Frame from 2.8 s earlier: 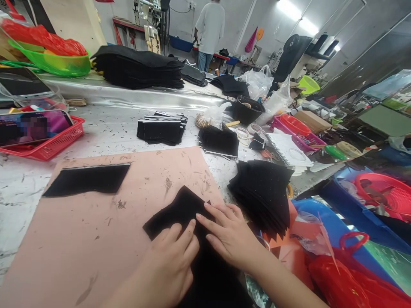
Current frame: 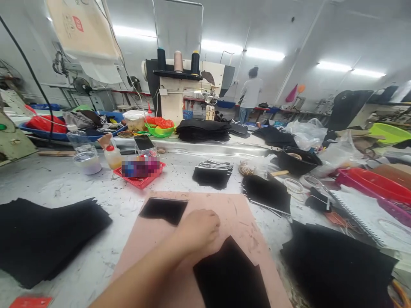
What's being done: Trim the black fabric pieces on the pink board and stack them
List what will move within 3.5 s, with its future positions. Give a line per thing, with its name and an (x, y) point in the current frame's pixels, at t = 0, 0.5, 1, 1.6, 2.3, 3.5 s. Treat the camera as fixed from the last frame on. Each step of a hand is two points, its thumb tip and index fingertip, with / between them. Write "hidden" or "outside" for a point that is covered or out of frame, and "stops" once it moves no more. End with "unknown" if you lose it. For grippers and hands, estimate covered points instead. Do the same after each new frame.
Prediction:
large black fabric panel: hidden hidden hidden (179, 247) (187, 243) (189, 242)
long black fabric piece with taped edge: (164, 210) (171, 209) outside outside outside (195, 294)
left hand: (214, 231)/(215, 230) (166, 221)/(163, 222) outside outside outside outside/(221, 298)

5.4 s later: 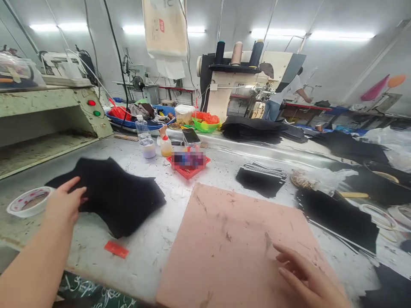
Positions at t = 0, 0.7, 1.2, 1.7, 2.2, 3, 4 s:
small black fabric piece with white tape: hidden (312, 194) (311, 223) (287, 265) (280, 268) hidden (209, 179)
small black fabric piece with white tape: hidden hidden hidden (328, 266) (300, 261) stops
right hand: (285, 266)/(275, 250) (317, 204)/(319, 198) (323, 218)/(303, 213) (296, 248)/(282, 251) (286, 281)/(282, 285) (282, 282)/(279, 296) outside

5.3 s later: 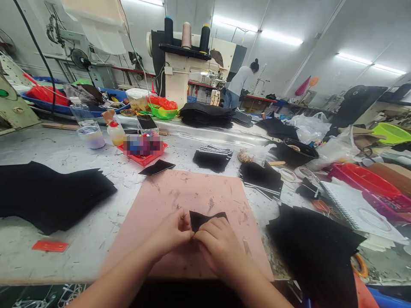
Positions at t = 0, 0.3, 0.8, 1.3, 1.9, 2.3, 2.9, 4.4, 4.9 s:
small black fabric piece with white tape: (208, 221) (210, 218) (205, 222) (202, 191) (204, 182) (199, 173) stops
small black fabric piece with white tape: hidden hidden hidden hidden (249, 168) (226, 222) (221, 224) hidden (214, 229)
large black fabric panel: hidden hidden hidden hidden hidden hidden hidden (307, 236) (327, 246)
left hand: (196, 235)/(186, 226) (195, 236)/(185, 226) (192, 231)/(189, 222) (186, 175)/(192, 173) (188, 174)/(191, 174) (210, 201)/(209, 198) (207, 242)/(201, 238) unknown
right hand: (199, 236)/(194, 243) (206, 237)/(197, 242) (212, 238)/(213, 244) (252, 270)/(245, 268) (254, 172)/(248, 169) (234, 217)/(221, 203) (207, 245)/(204, 251) (312, 208)/(300, 214) (353, 229)/(347, 230)

